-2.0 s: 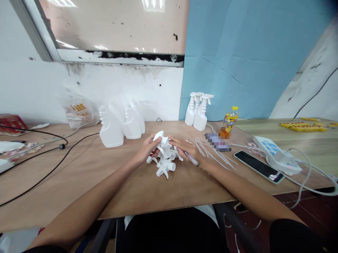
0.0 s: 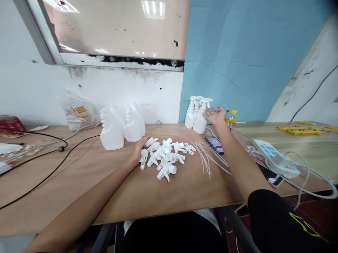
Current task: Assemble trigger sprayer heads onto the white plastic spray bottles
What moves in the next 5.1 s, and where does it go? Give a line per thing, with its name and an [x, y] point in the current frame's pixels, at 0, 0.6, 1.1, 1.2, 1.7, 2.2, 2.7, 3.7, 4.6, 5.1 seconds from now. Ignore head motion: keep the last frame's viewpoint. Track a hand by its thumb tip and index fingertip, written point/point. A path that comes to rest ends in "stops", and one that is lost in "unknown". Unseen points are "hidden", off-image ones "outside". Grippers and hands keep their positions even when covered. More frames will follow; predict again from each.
slim metal pick tool: [221, 112] [194, 106] [191, 102] [190, 102] [189, 101] [193, 100] [189, 102] [224, 92] hidden hidden
white plastic spray bottle: [200, 122] [176, 131] [168, 134] [168, 135] [168, 134] [166, 128] [165, 130] [135, 129] [121, 131] [120, 131]
white trigger sprayer head: [206, 101] [173, 98] [175, 96] [177, 95] [176, 94] [176, 94] [175, 95] [221, 78] [198, 121] [196, 122]
left hand: [151, 139]/[155, 139] [181, 117]/[175, 109] [177, 121]/[177, 111] [180, 120]/[178, 112] [180, 119]/[175, 109] [177, 118]/[173, 107] [175, 118]/[171, 109] [141, 118]/[139, 105] [133, 121]/[130, 111] [134, 114]/[127, 99]
right hand: [222, 105]/[216, 107] [198, 87]/[178, 95] [182, 102]/[182, 106] [179, 104]/[180, 107] [180, 102]/[180, 107] [180, 102]/[180, 100] [175, 107]/[176, 105] [212, 86]/[212, 84] [196, 121]/[201, 123] [199, 125]/[202, 125]

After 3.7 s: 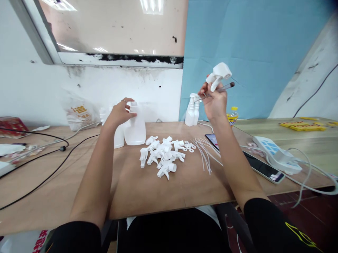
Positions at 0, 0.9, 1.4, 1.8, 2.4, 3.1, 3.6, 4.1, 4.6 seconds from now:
slim metal pick tool: [223, 88] hidden hidden [177, 114] [187, 111] [187, 109] [183, 116] [189, 107] [179, 118]
white plastic spray bottle: [134, 127] [120, 130] [119, 130] hidden hidden hidden hidden hidden hidden
white trigger sprayer head: [220, 73] [197, 119] [196, 120] [166, 119] [162, 120] [162, 121] [158, 118] stops
left hand: [140, 116]/[138, 103] [132, 120]/[129, 109] [133, 113]/[126, 97] [175, 114]/[173, 116] [168, 113]/[168, 118] [169, 115]/[170, 118] [164, 112]/[166, 115] [170, 113]/[168, 120] [167, 111]/[167, 116]
right hand: [211, 82]/[211, 80] [196, 119]/[201, 120] [199, 123]/[202, 122] [171, 121]/[174, 123] [174, 113]/[176, 116] [174, 109]/[177, 116] [173, 109]/[175, 118] [177, 104]/[176, 115] [170, 115]/[170, 119]

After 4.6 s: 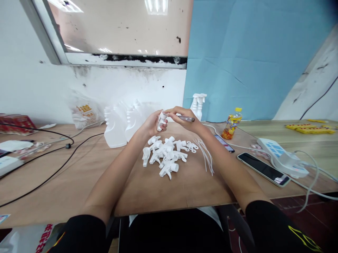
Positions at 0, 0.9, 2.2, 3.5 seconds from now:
slim metal pick tool: [183, 118] [187, 132] [197, 103] [189, 97]
white plastic spray bottle: [199, 112] [199, 112] [189, 119] [166, 131]
white trigger sprayer head: [161, 120] [163, 145] hidden hidden
white trigger sprayer head: [202, 97] [202, 97] [182, 95] [179, 89]
left hand: [170, 111]/[170, 116] [178, 141]/[175, 139] [176, 121]/[173, 116] [177, 118]/[174, 109]
right hand: [173, 115]/[173, 119] [186, 144]/[191, 145] [208, 91]/[197, 92] [181, 97]/[180, 97]

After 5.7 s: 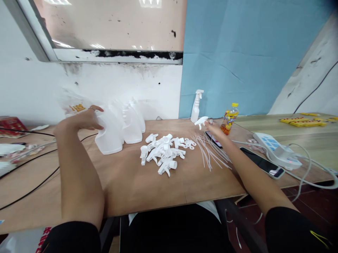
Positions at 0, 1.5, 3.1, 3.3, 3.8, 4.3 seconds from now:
slim metal pick tool: hidden [183, 109] [184, 111] [188, 114] [188, 127] [195, 112]
white trigger sprayer head: [202, 122] [161, 116] [162, 123] [163, 126] [154, 144] hidden
left hand: [106, 127]/[107, 112] [175, 122]/[165, 118] [172, 131]/[168, 123] [172, 136]/[168, 126] [164, 148]/[163, 144] [160, 150]/[167, 141]
right hand: [208, 122]/[207, 125] [172, 113]/[174, 116] [173, 116]/[175, 119] [181, 123]/[184, 126] [186, 140]/[193, 141] [194, 111]/[194, 112]

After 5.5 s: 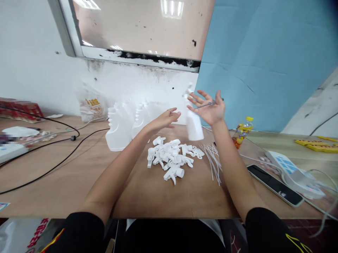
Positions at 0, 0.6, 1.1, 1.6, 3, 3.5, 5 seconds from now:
slim metal pick tool: [209, 104] [203, 102] [208, 97] [201, 97] [230, 125] [223, 132] [196, 120]
white plastic spray bottle: [194, 122] [181, 129] [184, 134] [182, 133] [142, 130] [144, 130] [145, 126]
white trigger sprayer head: [189, 91] [188, 83] [193, 83] [192, 83] [218, 120] [212, 127] [178, 119]
left hand: [186, 114]/[183, 108] [189, 122]/[184, 106] [192, 121]/[193, 113] [189, 120]/[188, 107] [147, 116]/[144, 105] [149, 121]/[147, 112] [188, 127]/[184, 122]
right hand: [219, 90]/[202, 93] [194, 98]/[195, 102] [199, 94]/[189, 93] [196, 94]/[187, 95] [221, 123]/[225, 126] [218, 128]/[222, 135] [197, 105]/[190, 123]

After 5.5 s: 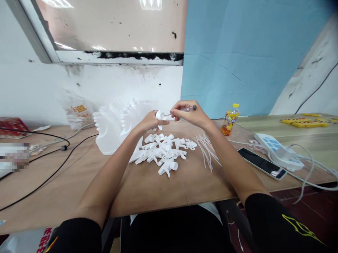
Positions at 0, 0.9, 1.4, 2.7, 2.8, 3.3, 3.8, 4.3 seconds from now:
slim metal pick tool: [184, 110] [186, 110] [185, 110] [187, 130] [188, 129] [206, 123] [227, 129] hidden
white trigger sprayer head: [161, 117] [162, 119] [159, 116] [157, 143] stops
left hand: [174, 124]/[167, 118] [172, 129]/[167, 120] [173, 124]/[170, 120] [171, 146]/[167, 134] [171, 144]/[167, 134] [170, 142]/[166, 135] [170, 142]/[166, 135] [167, 144]/[165, 135]
right hand: [174, 111]/[177, 116] [177, 108]/[181, 115] [176, 104]/[177, 112] [187, 143]/[190, 142] [188, 142]/[191, 140] [209, 133]/[209, 131] [228, 134]/[234, 134] [231, 128]/[231, 129]

